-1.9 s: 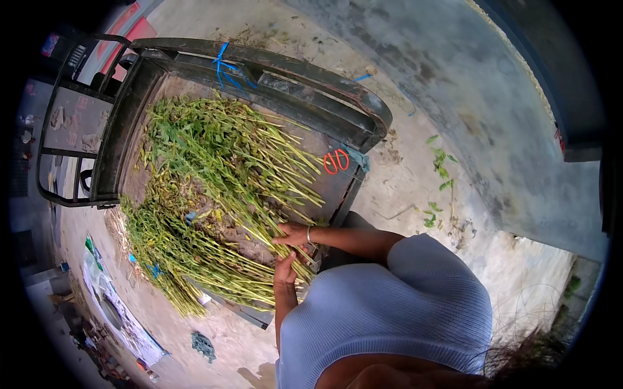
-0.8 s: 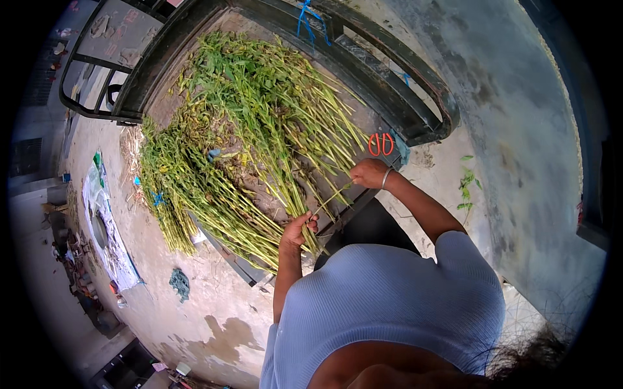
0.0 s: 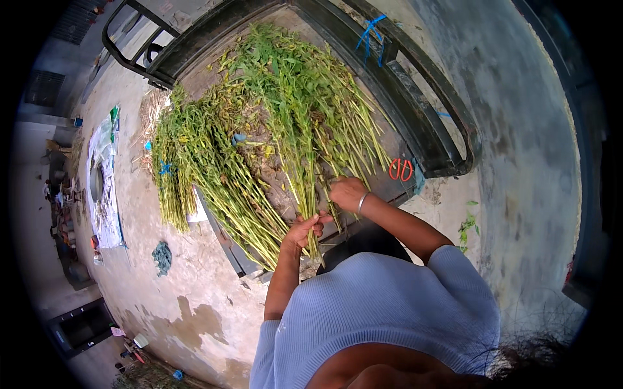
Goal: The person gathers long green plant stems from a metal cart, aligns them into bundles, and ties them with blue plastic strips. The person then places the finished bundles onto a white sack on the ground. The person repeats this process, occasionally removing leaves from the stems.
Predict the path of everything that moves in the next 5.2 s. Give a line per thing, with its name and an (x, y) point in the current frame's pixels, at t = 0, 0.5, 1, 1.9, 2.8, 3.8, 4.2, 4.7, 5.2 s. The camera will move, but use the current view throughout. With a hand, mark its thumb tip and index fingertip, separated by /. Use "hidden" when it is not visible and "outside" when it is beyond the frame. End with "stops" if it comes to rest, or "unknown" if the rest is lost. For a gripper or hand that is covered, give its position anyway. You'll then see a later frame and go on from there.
handful of leafy green stems: (294, 146) (292, 143) (251, 140) (276, 128) (294, 123) (276, 95) (290, 109) (294, 103) (294, 111)
pile of loose leafy stems: (336, 109) (336, 109) (336, 109) (336, 109) (336, 109) (329, 105) (333, 101) (322, 103) (329, 112)
left hand: (317, 215)/(323, 213) (324, 222)/(324, 222) (254, 209)/(262, 208) (329, 195)/(327, 201) (340, 207)/(338, 203) (329, 172)/(323, 170) (334, 176)/(320, 171) (342, 172)/(340, 169) (345, 178)/(341, 175)
right hand: (340, 198)/(340, 198) (334, 212)/(338, 211) (356, 164)/(360, 166) (340, 200)/(339, 195) (323, 202)/(331, 187) (339, 168)/(348, 153) (364, 125)/(380, 104) (336, 134)/(343, 119) (354, 142)/(362, 128)

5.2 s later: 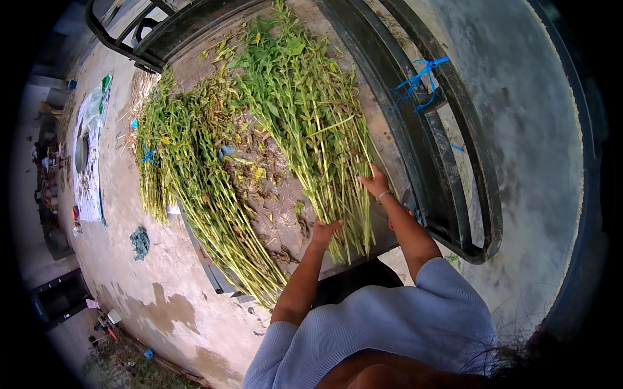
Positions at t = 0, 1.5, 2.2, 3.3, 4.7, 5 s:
handful of leafy green stems: (297, 151) (280, 148) (291, 133) (299, 139) stops
few sesame stalks with pods: hidden (330, 146) (361, 120) (202, 232) hidden hidden
left hand: (340, 221)/(337, 216) (312, 218)/(310, 220) (334, 215)/(315, 207) (260, 346)/(264, 347) (191, 296)/(192, 296) (179, 286)/(180, 285)
right hand: (358, 179)/(370, 162) (358, 200)/(348, 201) (396, 242)/(385, 230) (264, 284)/(264, 282) (292, 293)/(294, 287) (263, 264)/(271, 257)

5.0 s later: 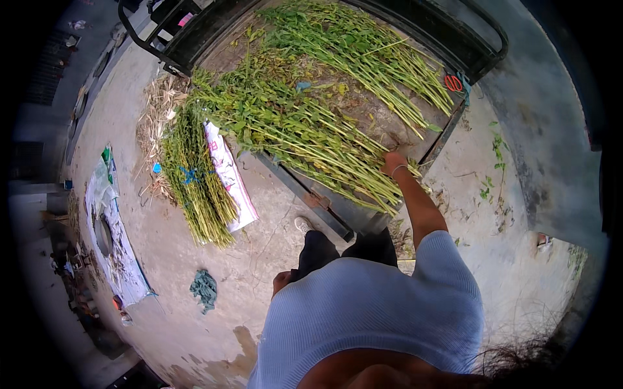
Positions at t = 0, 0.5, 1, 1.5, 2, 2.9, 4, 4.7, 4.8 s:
thin stem with round leaves: hidden hidden (251, 139) (212, 130) (129, 33) (290, 25) hidden hidden hidden
blue tying strip: (303, 86) (303, 86) (303, 86) (303, 86) (303, 86) (303, 86) (314, 109) (340, 122) (338, 122)
left hand: (291, 274)/(290, 274) (254, 275)/(250, 275) (236, 158)/(240, 160) (202, 123)/(203, 125) (94, 57)/(100, 54) (294, 17)/(288, 14) (277, 180)/(270, 178) (281, 186)/(278, 185) (281, 188)/(278, 187)
right hand: (383, 168)/(386, 159) (379, 164)/(377, 159) (357, 145)/(365, 142) (321, 147)/(334, 131) (328, 149)/(339, 139) (328, 140)/(332, 141) (318, 101)/(319, 96) (341, 109)/(343, 110) (339, 108)/(341, 109)

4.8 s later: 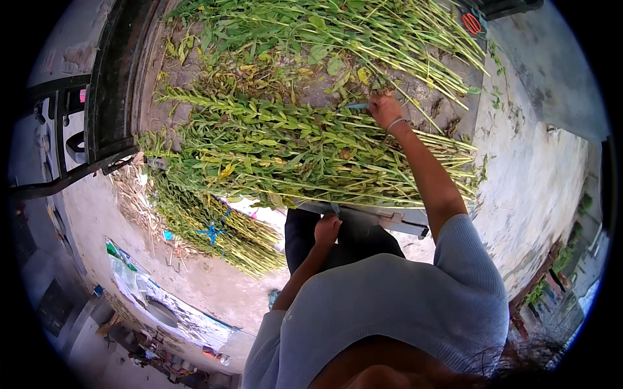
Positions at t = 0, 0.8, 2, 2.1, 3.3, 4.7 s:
bundle of green sesame stalks: (311, 156) (336, 162) (323, 142) (326, 141) (315, 157) (330, 160)
blue tying strip: (356, 106) (318, 161) (337, 144) (339, 143) (330, 162) (321, 163)
left hand: (341, 222)/(337, 222) (323, 188)/(321, 195) (355, 139)/(346, 139) (350, 134)/(343, 138) (326, 177)/(325, 176) (320, 177)/(319, 173)
right hand: (369, 104)/(372, 104) (331, 187)/(338, 186) (336, 154)/(339, 149) (339, 152)/(340, 150) (326, 186)/(327, 186) (328, 194)/(330, 195)

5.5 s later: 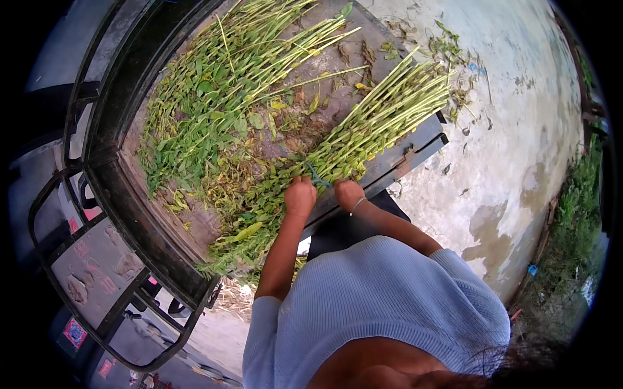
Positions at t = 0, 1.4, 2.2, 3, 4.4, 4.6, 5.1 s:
bundle of green sesame stalks: (316, 170) (323, 170) (326, 168) (328, 168) (316, 171) (313, 178) (282, 189)
blue tying strip: (317, 178) (326, 174) (332, 183) (328, 170) (340, 158) (343, 159) (368, 143)
left hand: (311, 186)/(307, 185) (327, 183)/(324, 183) (322, 181)/(319, 179) (317, 171)/(315, 171) (313, 196)/(319, 184) (312, 213)/(315, 189) (343, 255)/(329, 216)
right hand: (339, 190)/(340, 189) (330, 180)/(328, 178) (330, 184)/(331, 185) (322, 171)/(319, 169) (338, 169)/(320, 144) (343, 178)/(321, 155) (395, 215)/(376, 194)

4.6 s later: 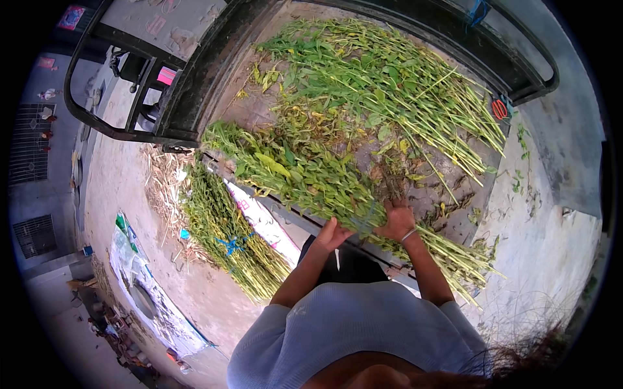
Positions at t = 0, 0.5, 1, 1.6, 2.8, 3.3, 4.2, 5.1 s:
bundle of green sesame stalks: (341, 199) (356, 185) (207, 265) (195, 363) (205, 263) (205, 263) (204, 275) (200, 280)
blue tying strip: (368, 218) (421, 238) (332, 279) (211, 327) (203, 271) (203, 271) (198, 274) (196, 272)
left hand: (333, 218)/(348, 209) (358, 272)/(377, 242) outside/(219, 349) outside (252, 283)/(255, 286) (260, 316)/(265, 318) (235, 317)/(234, 316) (252, 324)/(246, 322)
right hand: (379, 231)/(390, 204) (423, 290)/(445, 269) outside (205, 388)/(178, 385) (284, 227)/(286, 225) (261, 229)/(262, 227) (215, 278)/(219, 269) (223, 277)/(230, 265)

